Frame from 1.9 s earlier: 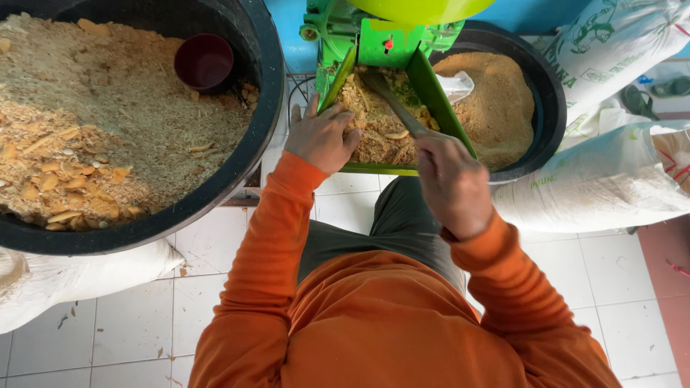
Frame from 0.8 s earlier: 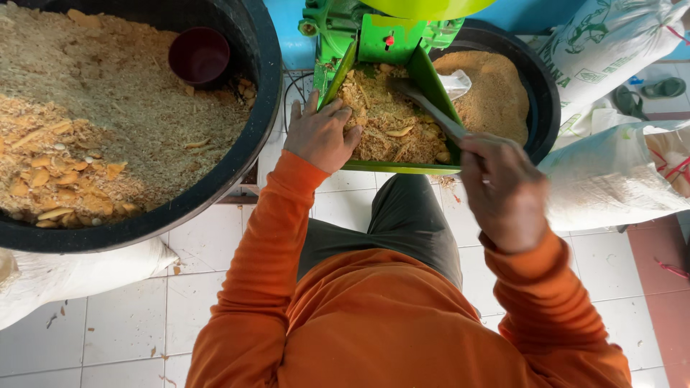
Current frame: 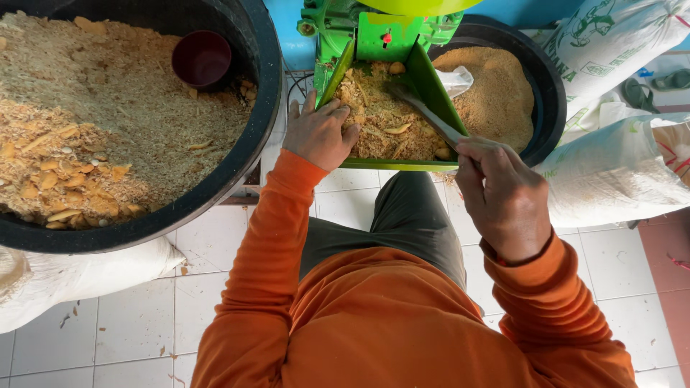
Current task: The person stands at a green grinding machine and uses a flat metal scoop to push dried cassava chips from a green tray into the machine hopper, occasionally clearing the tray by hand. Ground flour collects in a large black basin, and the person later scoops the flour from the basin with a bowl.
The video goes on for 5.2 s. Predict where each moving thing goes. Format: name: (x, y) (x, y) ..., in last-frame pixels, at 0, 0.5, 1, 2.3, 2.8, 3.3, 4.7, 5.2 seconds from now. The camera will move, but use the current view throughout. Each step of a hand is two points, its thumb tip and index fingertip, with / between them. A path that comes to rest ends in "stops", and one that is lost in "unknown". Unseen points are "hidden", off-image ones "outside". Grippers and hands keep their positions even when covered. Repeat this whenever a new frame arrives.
long flat spatula scoop: (436, 121) (425, 108) (439, 103) (386, 115) (417, 112) (447, 109) (436, 105) (435, 100)
left hand: (355, 129)/(344, 110) (355, 127)/(345, 109) (356, 129)/(345, 111) (355, 143)/(353, 132) (358, 118)/(349, 125) (387, 81)/(385, 78) (348, 71)/(341, 83) (348, 66)/(352, 53)
right hand: (453, 146)/(457, 140) (437, 146)/(438, 135) (475, 130)/(473, 121) (419, 139)/(421, 139) (418, 120)/(417, 111) (507, 153)/(511, 142) (432, 141)/(443, 131) (441, 142)/(452, 134)

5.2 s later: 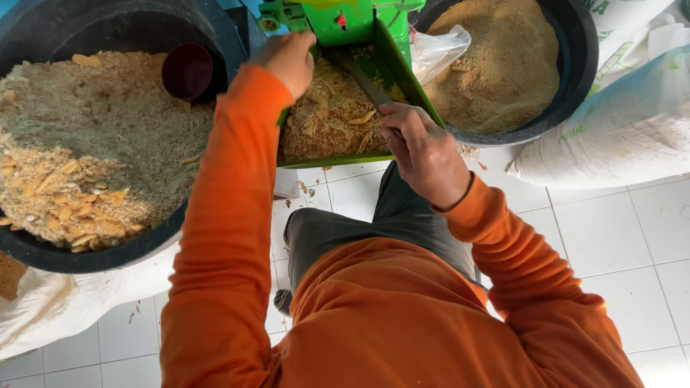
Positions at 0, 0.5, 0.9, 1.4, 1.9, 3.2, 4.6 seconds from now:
long flat spatula scoop: (372, 91) (406, 110) (387, 100) (360, 108) (338, 97) (389, 91) (354, 97)
left hand: (306, 60)/(311, 44) (346, 139)/(343, 118) (345, 135)/(337, 115) (350, 131)/(335, 112) (348, 129)/(329, 110) (345, 119)/(334, 110) (334, 109)/(327, 97)
right hand: (388, 134)/(395, 124) (427, 148)/(432, 141) (405, 128)/(410, 125) (393, 114)/(399, 109) (360, 116)/(365, 115) (422, 103)/(426, 105) (372, 127)/(385, 115)

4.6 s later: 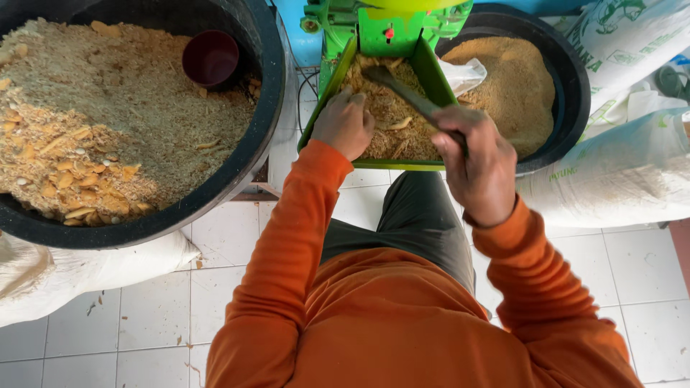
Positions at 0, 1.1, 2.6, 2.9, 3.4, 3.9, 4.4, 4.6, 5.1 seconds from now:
long flat spatula scoop: (417, 101) (459, 119) (443, 104) (462, 118) (432, 109) (447, 98) (498, 133) (459, 109) (435, 94)
left hand: (367, 115)/(361, 103) (371, 118)/(365, 118) (365, 68)/(359, 75) (361, 63)/(360, 64) (346, 71)/(357, 68) (385, 153)/(388, 145) (381, 109)/(378, 110) (375, 121)/(372, 106) (375, 129)/(367, 107)
right hand: (429, 132)/(446, 122) (483, 150)/(492, 145) (456, 132)/(463, 124) (472, 154)/(481, 147) (447, 144)/(456, 136) (473, 126)/(478, 118) (553, 159)/(568, 148) (498, 137)/(510, 137) (466, 129)/(478, 131)

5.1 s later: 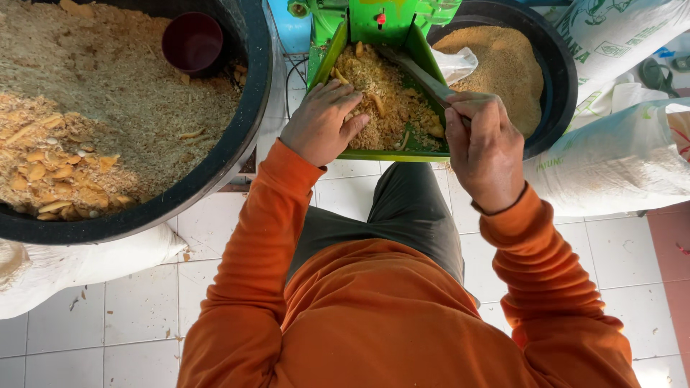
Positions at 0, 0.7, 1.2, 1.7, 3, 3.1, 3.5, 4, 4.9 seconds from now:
long flat spatula scoop: (429, 83) (408, 85) (404, 93) (454, 109) (444, 111) (432, 101) (429, 98) (422, 94) (463, 125)
left hand: (366, 118)/(358, 96) (364, 121)/(359, 99) (363, 119)/(359, 99) (363, 121)/(360, 103) (365, 123)/(361, 103) (365, 123)/(362, 102) (363, 123)/(361, 103) (362, 122)/(362, 102) (358, 55)/(361, 49)
right hand: (460, 120)/(472, 122) (445, 122)/(455, 123) (423, 125)/(429, 120) (486, 133)/(497, 130) (470, 138)/(482, 137) (466, 133)/(478, 134) (457, 128)/(471, 133) (440, 125)/(451, 127) (500, 162)/(515, 161)

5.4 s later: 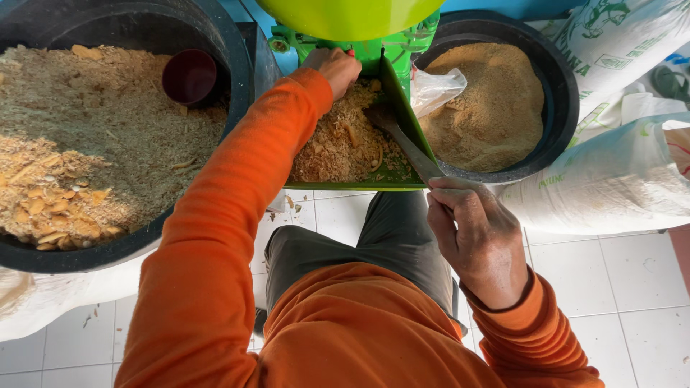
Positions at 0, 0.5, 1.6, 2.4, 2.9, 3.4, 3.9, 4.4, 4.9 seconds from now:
long flat spatula scoop: (416, 156) (405, 140) (489, 164) (393, 139) (382, 130) (400, 137) (371, 129) (359, 135) (344, 150)
left hand: (340, 80)/(342, 66) (321, 100)/(329, 98) (363, 123)/(362, 120) (331, 135)/(327, 117) (340, 123)/(334, 105) (344, 125)/(342, 111) (325, 142)/(325, 121) (317, 145)/(319, 132) (321, 146)/(320, 141)
right hand: (431, 197)/(442, 194) (412, 168)/(419, 165) (588, 241)/(594, 231) (411, 164)/(414, 162) (404, 164)/(404, 154) (440, 176)/(440, 168) (399, 163)/(396, 154) (379, 167)/(373, 153) (367, 173)/(367, 165)

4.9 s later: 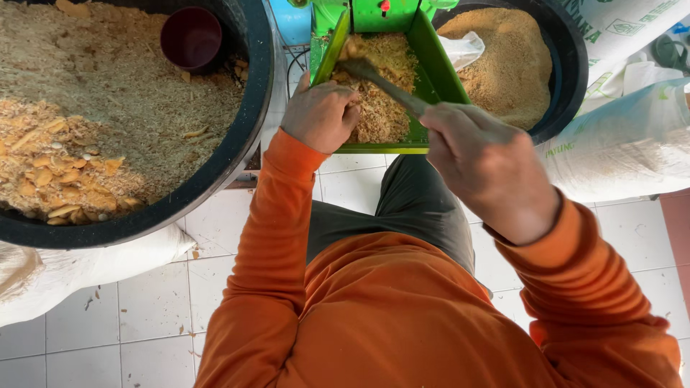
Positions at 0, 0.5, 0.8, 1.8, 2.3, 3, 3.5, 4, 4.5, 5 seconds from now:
long flat spatula scoop: (408, 101) (385, 102) (384, 100) (448, 87) (468, 101) (291, 76) (271, 88) (287, 90) (267, 108) (260, 136)
left hand: (355, 108)/(352, 103) (353, 109)/(352, 104) (354, 108)/(350, 109) (344, 101)/(346, 105) (338, 96)/(346, 87) (323, 62)/(324, 43) (314, 75)/(313, 55) (327, 77)/(326, 56) (319, 95)/(315, 73) (320, 121)/(318, 102)
right hand: (433, 126)/(433, 117) (396, 130)/(394, 119) (393, 130)/(392, 120) (470, 118)/(467, 106) (520, 139)/(524, 131) (377, 135)/(361, 124) (349, 135)/(325, 131) (383, 103)/(363, 87) (403, 66)/(404, 60) (397, 141)/(413, 94)

